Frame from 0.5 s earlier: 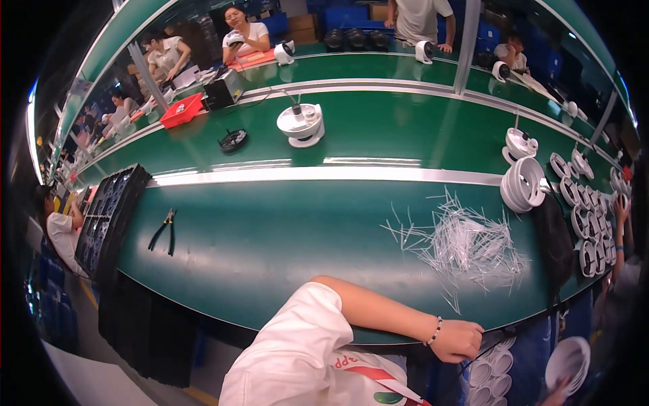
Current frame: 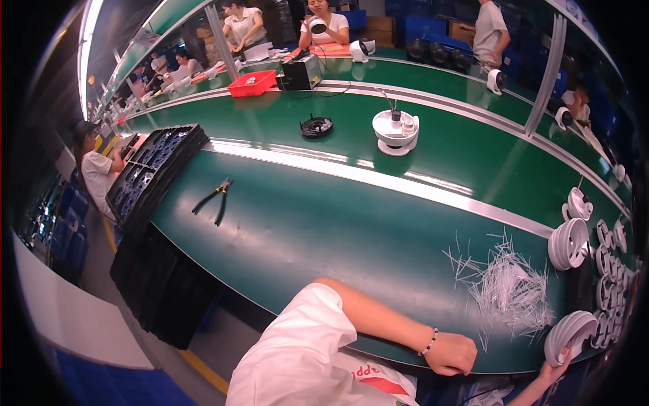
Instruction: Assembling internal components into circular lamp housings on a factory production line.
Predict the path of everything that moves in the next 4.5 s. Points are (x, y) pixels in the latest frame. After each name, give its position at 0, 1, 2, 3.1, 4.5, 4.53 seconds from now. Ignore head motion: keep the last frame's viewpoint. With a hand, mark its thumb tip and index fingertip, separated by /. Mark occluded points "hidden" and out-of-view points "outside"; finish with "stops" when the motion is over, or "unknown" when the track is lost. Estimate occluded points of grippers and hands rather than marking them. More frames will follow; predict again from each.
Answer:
black round plastic component: (315, 127) (315, 127) (313, 144) hidden (251, 239) (251, 239)
stack of white housing rings: (570, 338) (568, 327) (566, 293) (567, 284) stops
left hand: (455, 372)/(460, 373) (385, 187)/(394, 182) (310, 163)/(310, 148) (422, 351)/(459, 326) (435, 358)/(473, 348) (435, 358)/(473, 347)
right hand: (570, 349)/(569, 341) (564, 341)/(572, 348) (569, 334)/(577, 316) outside outside outside

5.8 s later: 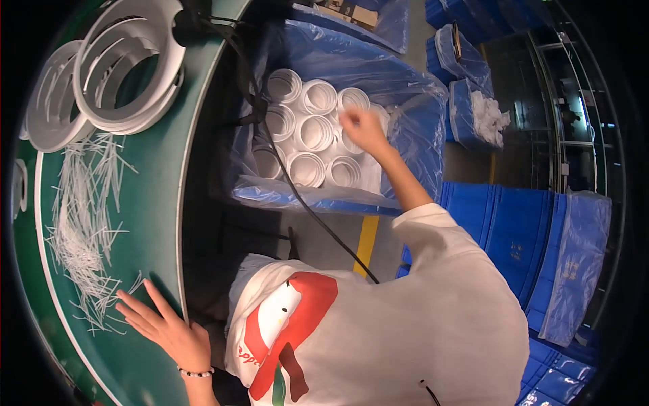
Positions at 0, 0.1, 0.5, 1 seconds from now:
stack of white housing rings: (344, 172) (344, 172) (341, 174) (309, 200)
left hand: (174, 327)/(140, 280) (173, 327)/(140, 278) (173, 322)/(147, 279) (206, 303)/(146, 280)
right hand: (342, 126)/(344, 122) (346, 172)/(350, 167) (340, 195)/(336, 186) (370, 147)/(379, 117)

